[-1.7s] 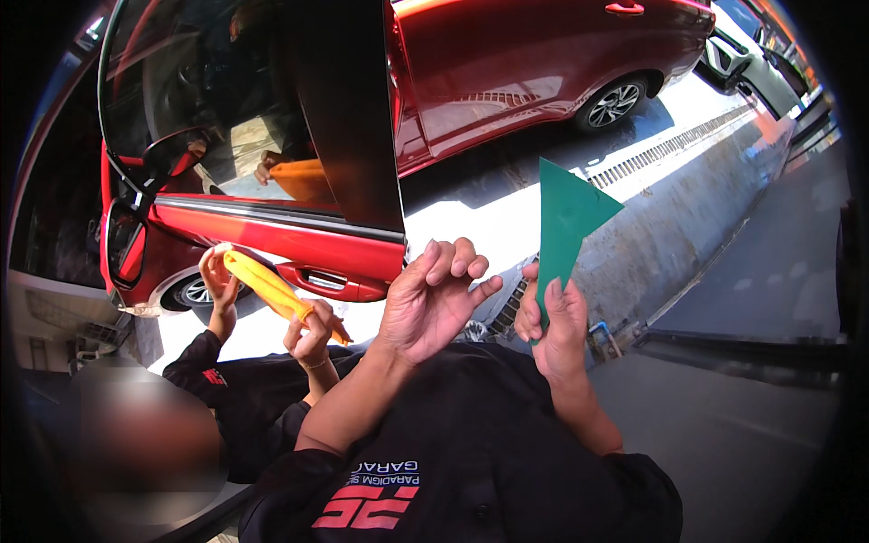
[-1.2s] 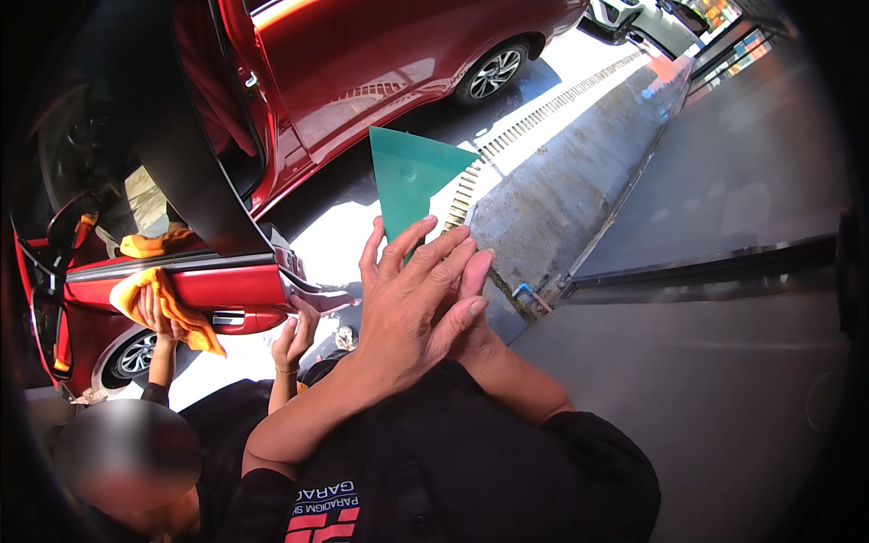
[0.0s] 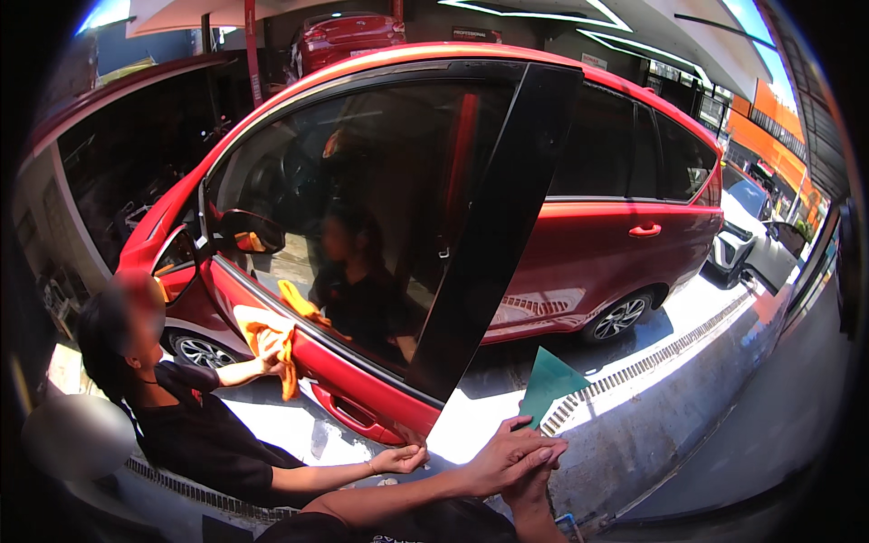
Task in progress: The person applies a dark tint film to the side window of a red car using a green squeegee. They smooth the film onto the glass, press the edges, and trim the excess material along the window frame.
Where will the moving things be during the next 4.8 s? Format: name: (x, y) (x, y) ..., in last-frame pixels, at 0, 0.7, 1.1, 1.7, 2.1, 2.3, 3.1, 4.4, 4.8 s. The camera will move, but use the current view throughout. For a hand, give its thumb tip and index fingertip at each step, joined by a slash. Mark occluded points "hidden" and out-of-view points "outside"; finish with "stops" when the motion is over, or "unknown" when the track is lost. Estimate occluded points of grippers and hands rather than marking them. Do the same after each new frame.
green squeegee: (549, 384) (525, 366) (521, 367) (518, 375) (519, 377) (517, 377) (539, 378) (527, 281) (527, 276)
red car front door: (356, 285) (356, 285) (356, 285) (356, 285) (356, 285) (356, 285) (356, 285) (364, 265) (356, 264)
left hand: (546, 456)/(564, 443) (530, 443)/(525, 428) (531, 443)/(536, 422) (523, 435)/(525, 426) (522, 438)/(523, 427) (520, 436)/(522, 426) (535, 443)/(535, 432) (435, 66)/(436, 61) (435, 59)/(436, 53)
right hand: (562, 442)/(518, 437) (512, 442)/(488, 413) (542, 427)/(488, 397) (553, 421)/(498, 396) (541, 423)/(499, 403) (538, 422)/(498, 404) (539, 421)/(503, 402) (497, 329)/(470, 307) (500, 321)/(473, 303)

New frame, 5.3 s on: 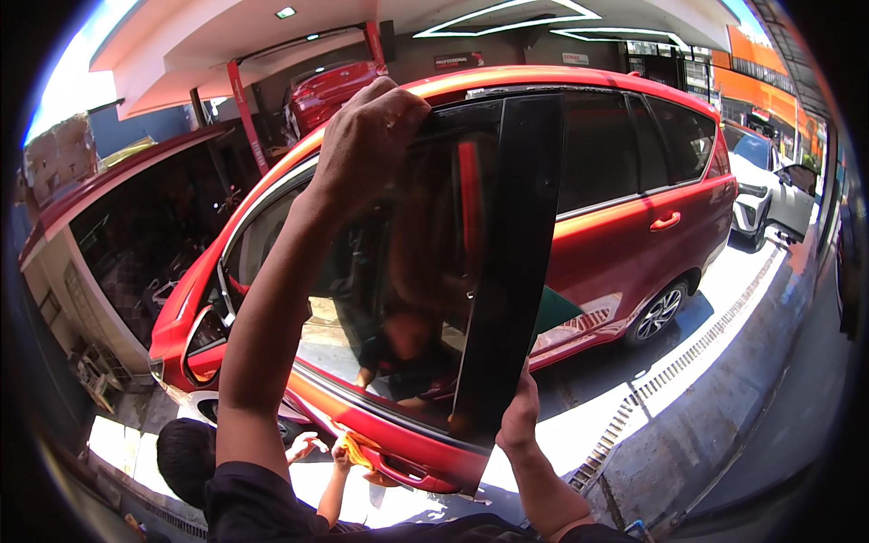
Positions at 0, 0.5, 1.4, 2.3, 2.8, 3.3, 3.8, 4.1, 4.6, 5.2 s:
green squeegee: (550, 312) (549, 312) (551, 312) (544, 308) (539, 308) (624, 289) (509, 130) (477, 123) (471, 108) (490, 111)
red car front door: (380, 323) (379, 315) (382, 317) (372, 321) (367, 325) (365, 337) (359, 330) (344, 323) (338, 318) (335, 314)
left hand: (424, 112)/(416, 111) (438, 108)/(427, 106) (413, 119)/(411, 121) (414, 117)/(410, 112) (417, 123)/(409, 117) (411, 105)/(402, 117) (340, 132)/(346, 159) (336, 136)/(341, 152) (349, 143)/(350, 144) (349, 146)/(351, 141)
right hand: (526, 362)/(492, 353) (521, 362)/(497, 347) (518, 364)/(495, 353) (518, 355)/(496, 346) (515, 355)/(492, 346) (592, 331)/(581, 310) (529, 137)/(544, 93) (480, 118)/(519, 97) (473, 95)/(521, 94) (487, 79)/(547, 95)

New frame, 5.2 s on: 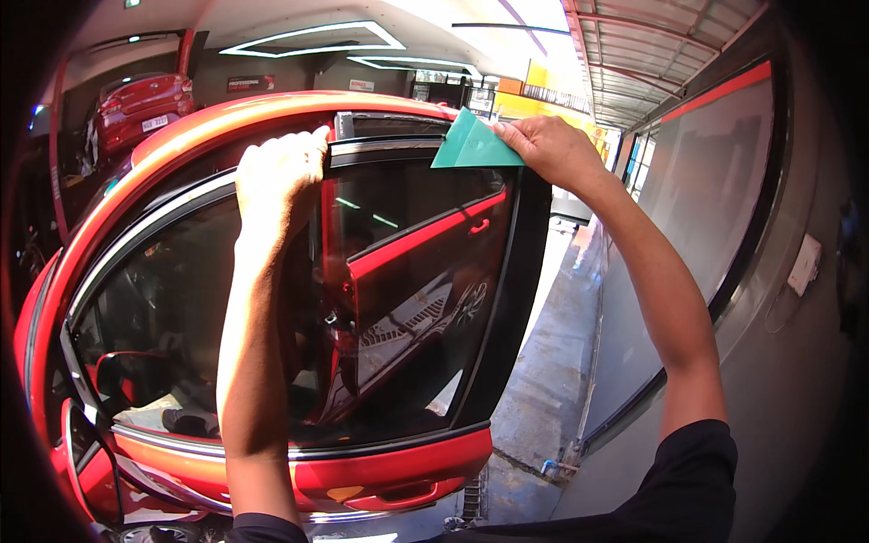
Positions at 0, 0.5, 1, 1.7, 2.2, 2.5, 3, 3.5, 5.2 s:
green squeegee: (478, 147) (480, 148) (610, 180) (571, 270) (498, 146) (492, 145) (488, 149) (481, 142) hidden
red car front door: (306, 356) (303, 356) (321, 343) (383, 343) (332, 356) (307, 345) (279, 347) (285, 358) (375, 334)
left hand: (316, 149)/(312, 144) (315, 146)/(310, 148) (434, 152)/(416, 136) (455, 140)/(423, 137) (336, 104)/(308, 119) (240, 157)/(225, 178) (250, 164)/(241, 169) (250, 165)/(243, 174) (442, 137)/(414, 147)
right hand: (505, 128)/(518, 145) (504, 131)/(520, 155) (623, 196)/(589, 210) (580, 279)/(566, 280) (506, 142)/(512, 145) (488, 139)/(517, 150) (492, 145)/(521, 160) (480, 135)/(517, 156) (500, 324)/(485, 316)

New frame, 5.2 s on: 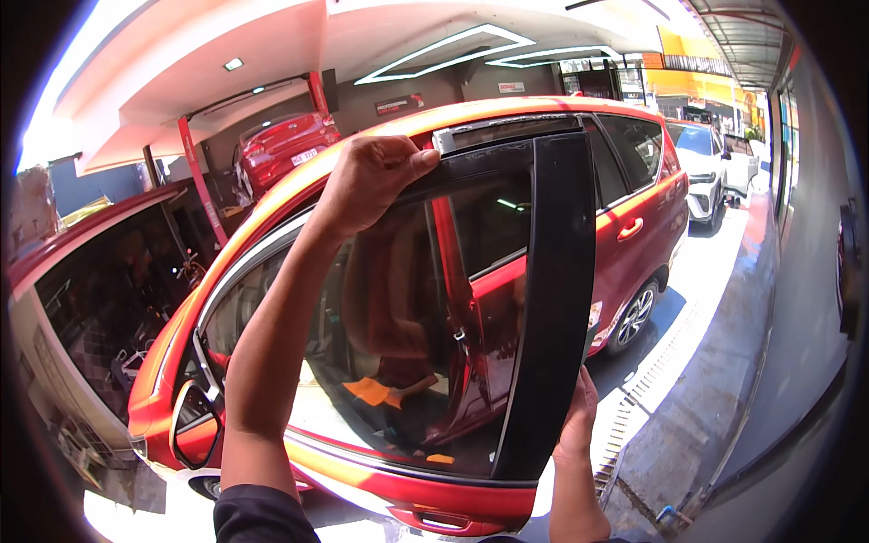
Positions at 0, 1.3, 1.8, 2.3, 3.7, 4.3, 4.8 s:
green squeegee: hidden (594, 361) (598, 367) (584, 310) (472, 284) (469, 278) (458, 285)
red car front door: (380, 373) (381, 373) (385, 370) (360, 341) (358, 289) (365, 295) (365, 295)
left hand: (439, 156)/(421, 174) (421, 201)/(444, 158) (426, 190)/(433, 158) (421, 166)/(411, 157) (371, 161)/(372, 157) (360, 157)/(356, 159) (367, 164)/(368, 159)
right hand: (576, 372)/(562, 359) (582, 379)/(578, 366) (554, 384)/(597, 361) (567, 325)/(583, 314) (472, 290)/(474, 284) (468, 286)/(469, 281) (461, 292)/(461, 287)

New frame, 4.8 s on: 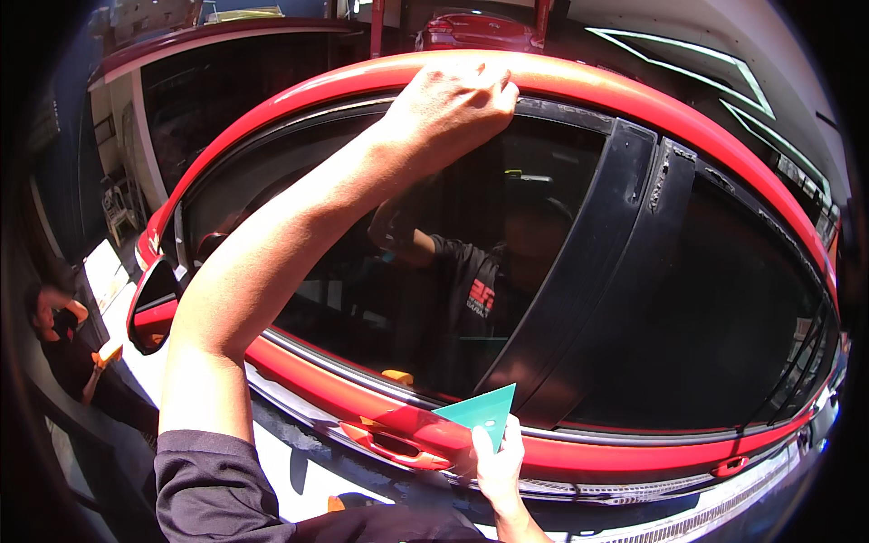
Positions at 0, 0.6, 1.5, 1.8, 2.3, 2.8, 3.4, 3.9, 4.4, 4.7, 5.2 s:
green squeegee: (486, 413) (502, 457) outside outside outside hidden hidden hidden hidden hidden hidden
red car front door: (367, 299) (367, 299) (338, 301) (330, 352) (250, 486) (246, 503) (222, 511) (254, 493) (275, 483) (251, 471) (250, 484)
left hand: (476, 102)/(482, 91) (384, 256)/(381, 261) (413, 513)/(402, 486) outside/(347, 534) unknown
right hand: (474, 431)/(487, 416) (487, 471)/(499, 458) outside outside outside outside unknown

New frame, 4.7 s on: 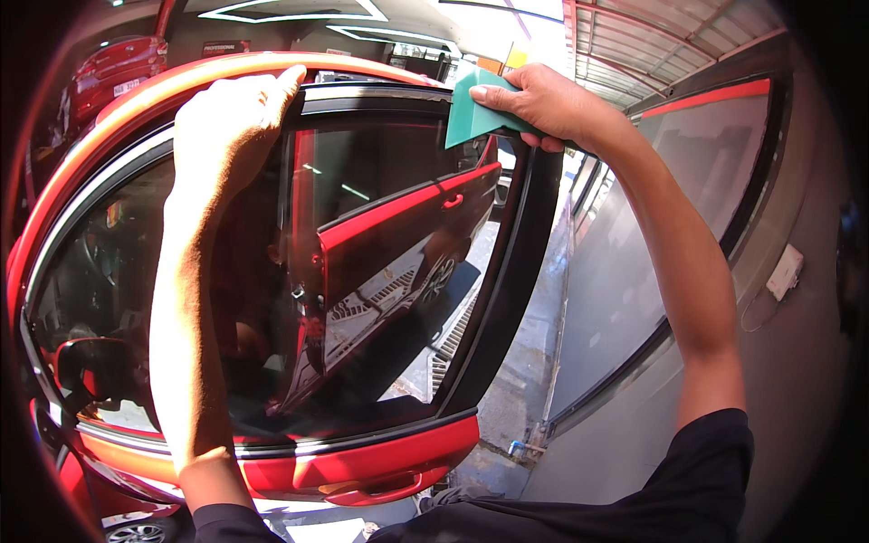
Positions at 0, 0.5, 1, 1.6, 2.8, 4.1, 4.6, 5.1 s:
green squeegee: (477, 110) (494, 121) (521, 116) (506, 112) (616, 209) (450, 390) (455, 422) (465, 438)
red car front door: (278, 333) (281, 345) (278, 350) (279, 351) (312, 349) (415, 290) (419, 298) (415, 316)
left hand: (304, 89)/(275, 107) (285, 98)/(298, 76) (283, 101)/(299, 72) (275, 97)/(287, 70) (356, 114)/(319, 107) (408, 97)/(423, 89) (418, 100)/(422, 92) (409, 101)/(423, 96)
right hand: (484, 104)/(518, 130) (490, 102)/(524, 130) (493, 97)/(525, 125) (477, 89)/(509, 118) (619, 205)/(603, 206) (445, 396)/(447, 396) (432, 393)/(420, 395) (428, 409)/(401, 411)

